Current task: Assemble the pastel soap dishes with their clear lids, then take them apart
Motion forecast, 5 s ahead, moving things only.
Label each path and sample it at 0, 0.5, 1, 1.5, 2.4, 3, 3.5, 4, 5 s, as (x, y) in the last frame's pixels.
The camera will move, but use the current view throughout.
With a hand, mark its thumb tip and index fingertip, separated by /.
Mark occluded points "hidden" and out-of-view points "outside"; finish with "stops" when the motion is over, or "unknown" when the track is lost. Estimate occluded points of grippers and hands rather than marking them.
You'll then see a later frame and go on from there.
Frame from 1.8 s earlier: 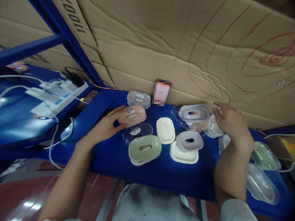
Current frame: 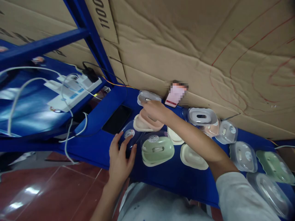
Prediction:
gray oval soap tray: (149, 99) (149, 99) (151, 102) (164, 108) stops
clear lid with sticker: (149, 96) (148, 95) (150, 93) (151, 90) stops
clear oval lid with sticker: (131, 136) (131, 136) (132, 138) (135, 132) stops
gray scalloped soap tray: (202, 117) (202, 117) (202, 117) (202, 117) (202, 117) (201, 114) (191, 110) stops
small pink soap tray: (212, 130) (212, 130) (212, 130) (212, 130) (211, 128) (212, 129) (196, 138) stops
small gray soap tray: (226, 133) (226, 133) (226, 133) (226, 133) (226, 133) (226, 133) (226, 133) (226, 135) (196, 145)
small clear lid with sticker: (229, 131) (229, 131) (229, 131) (229, 131) (229, 131) (229, 131) (229, 131) (228, 133) (209, 146)
left hand: (134, 146)/(132, 136) (133, 146)/(133, 137) (134, 146)/(134, 137) (148, 167)/(152, 153) (153, 166)/(162, 166) (193, 180)/(198, 170) (206, 193)/(216, 188) (208, 182)/(210, 179) (195, 145)/(190, 136)
right hand: (149, 107)/(144, 107) (140, 104)/(139, 105) (140, 101)/(143, 103) (181, 125)/(170, 119) (221, 145)/(210, 134) (217, 135)/(212, 126) (218, 142)/(213, 131) (225, 141)/(229, 129) (208, 175)/(212, 144)

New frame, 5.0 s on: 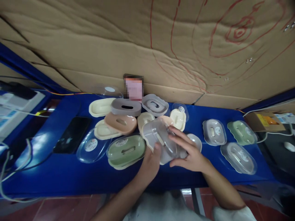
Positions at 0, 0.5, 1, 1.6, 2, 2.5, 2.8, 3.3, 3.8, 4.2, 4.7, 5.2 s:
small gray soap tray: (158, 140) (161, 116) (162, 123) stops
small cream base: hidden (144, 130) (137, 129) (139, 130) stops
small clear lid with sticker: (166, 138) (181, 114) (177, 114) stops
gray scalloped soap tray: (214, 132) (214, 132) (211, 129) (165, 139) (163, 133) (179, 103) (176, 101) (196, 108) (192, 110) stops
cream scalloped base: hidden hidden hidden hidden hidden (145, 140) (143, 146) (145, 154) (162, 142) (196, 130) (202, 139) (202, 139)
small clear lid with sticker: (216, 131) (216, 131) (212, 125) (188, 112) (182, 112) stops
large gray scalloped soap tray: (239, 158) (239, 158) (239, 158) (239, 158) (239, 158) (239, 158) (239, 158) (239, 158) (239, 158) (239, 158) (232, 155) (229, 156)
large clear lid with sticker: (241, 157) (241, 157) (241, 157) (241, 157) (241, 157) (241, 157) (241, 157) (241, 157) (241, 157) (241, 157) (235, 154) (232, 156)
left hand: (155, 141)/(158, 130) (160, 132)/(154, 121) (146, 130)/(106, 109) (173, 148)/(149, 117) (169, 142)/(144, 116) (161, 148)/(130, 122) (161, 152)/(131, 124) (173, 160)/(148, 133) (174, 159)/(158, 135) (174, 178)/(180, 169) (189, 192)/(192, 184) (194, 195)/(203, 178)
right hand: (170, 167)/(168, 135) (176, 130)/(175, 118) (201, 125)/(211, 116) (178, 120)/(185, 95) (170, 139)/(162, 115) (181, 114)/(179, 104) (178, 110)/(178, 99) (195, 113)/(196, 111) (180, 158)/(172, 146) (201, 142)/(198, 133) (226, 161)/(237, 147) (223, 159)/(239, 147)

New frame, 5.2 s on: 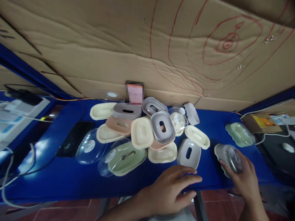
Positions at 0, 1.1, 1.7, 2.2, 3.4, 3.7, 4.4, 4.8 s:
large gray scalloped soap tray: (229, 158) (176, 147) (194, 122) stops
large cream scalloped base: (218, 151) (163, 151) (173, 153) (180, 109) stops
large clear lid with sticker: (232, 158) (176, 119) hidden hidden hidden hidden hidden hidden
green scalloped soap tray: (240, 134) (240, 134) (240, 134) (240, 134) (161, 156) (164, 141) (156, 104) (156, 104)
large cream scalloped base: hidden hidden hidden hidden hidden (158, 159) (160, 151) (170, 106)
large clear lid with sticker: (242, 133) (242, 133) (242, 133) (242, 133) (181, 109) (178, 104) (178, 104) hidden
left hand: (194, 196)/(203, 179) (173, 167)/(149, 132) (180, 171)/(159, 133) (179, 172)/(183, 153) (169, 169)/(142, 139) (168, 163)/(142, 133) (159, 156)/(144, 134) (145, 165)/(134, 148)
right hand: (224, 162)/(238, 149) (182, 159)/(173, 148) (175, 181)/(173, 151) (181, 128)/(181, 111) (177, 127)/(178, 107) (175, 153)/(167, 142) (165, 162)/(157, 144) (171, 123)/(169, 106)

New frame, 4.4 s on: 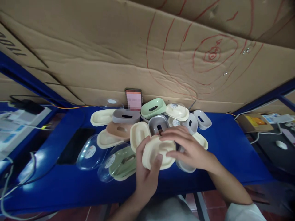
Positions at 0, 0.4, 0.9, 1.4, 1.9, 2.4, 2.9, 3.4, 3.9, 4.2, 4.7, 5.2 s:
clear oval lid with sticker: (111, 163) (111, 163) (111, 163) (111, 163) (111, 163) (111, 169) (148, 177) (157, 183) (155, 184) (154, 186) (156, 187) (162, 186)
gray oval soap tray: (186, 163) (186, 163) (185, 156) (190, 183) (186, 202) (157, 201) (160, 207) (158, 203) (156, 201) (155, 200) (157, 198) (162, 194)
cream oval base: (162, 156) (162, 156) (162, 156) (162, 156) (161, 179) (155, 194) hidden hidden hidden hidden hidden hidden
large cream scalloped base: (159, 153) (167, 110) (178, 105) stops
left hand: (158, 156)/(143, 137) (145, 166)/(134, 149) (123, 176)/(124, 165) (151, 194)/(157, 182) (157, 194)/(162, 183) (127, 183)/(123, 170) (134, 197)/(141, 191) (152, 197)/(155, 191) (153, 196)/(153, 191) (153, 196)/(150, 192) (149, 195)/(151, 189) (152, 196)/(158, 188)
right hand: (163, 161)/(156, 145) (168, 126)/(166, 110) (186, 173)/(184, 160) (192, 196)/(183, 188) (190, 195)/(183, 188) (163, 198)/(159, 189) (165, 194)/(176, 178) (167, 191)/(166, 184) (167, 191)/(161, 184) (167, 191)/(160, 181) (180, 179)/(181, 163) (169, 192)/(163, 183)

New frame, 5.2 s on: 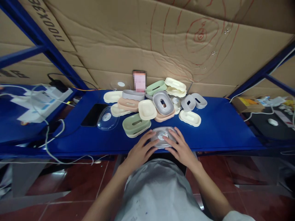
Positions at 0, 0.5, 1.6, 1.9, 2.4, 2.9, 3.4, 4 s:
green oval soap tray: (136, 124) (137, 124) (164, 143) (159, 138) (153, 133) (136, 124) (143, 129) (146, 128)
clear oval lid with sticker: (163, 136) (209, 131) (210, 120) stops
gray oval soap tray: (163, 138) (208, 132) (210, 121) stops
small gray soap tray: (163, 103) (163, 103) (185, 129) (181, 130) (185, 131) (183, 123) stops
left hand: (155, 148)/(160, 141) (136, 134)/(134, 127) (158, 154)/(160, 153) (154, 149)/(156, 147) (146, 145)/(148, 143) (137, 135)/(136, 129) (142, 139)/(145, 134) (140, 142)/(147, 136)
right hand: (169, 148)/(164, 138) (206, 141)/(210, 132) (200, 126)/(196, 126) (198, 128)/(199, 119) (188, 135)/(191, 123) (182, 124)/(185, 116) (152, 137)/(146, 128) (157, 136)/(151, 130)

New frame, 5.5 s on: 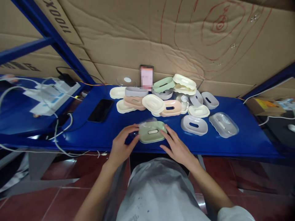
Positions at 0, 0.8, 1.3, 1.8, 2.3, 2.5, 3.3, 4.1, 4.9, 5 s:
clear oval lid with sticker: (147, 128) (155, 129) (126, 121) stops
green oval soap tray: (153, 132) (155, 131) (127, 122) stops
small gray soap tray: (194, 125) (194, 125) (186, 128) (153, 133) (158, 130) (166, 129) (156, 133) (158, 135) stops
small cream base: (153, 103) (153, 103) (153, 103) (151, 103) (174, 132) (173, 139) hidden hidden hidden hidden
left hand: (136, 134)/(136, 129) (152, 140)/(154, 132) (132, 134)/(133, 124) (152, 145)/(155, 142) (159, 141)/(162, 137) (165, 139)/(169, 136) (155, 143)/(157, 139) stops
right hand: (162, 146)/(159, 130) (166, 139)/(161, 128) (182, 140)/(180, 129) (156, 114)/(154, 109) (177, 145)/(175, 134) (175, 145)/(175, 131) (172, 127)/(163, 123) (194, 106)/(193, 100) (186, 103)/(192, 95) (190, 106)/(193, 99)

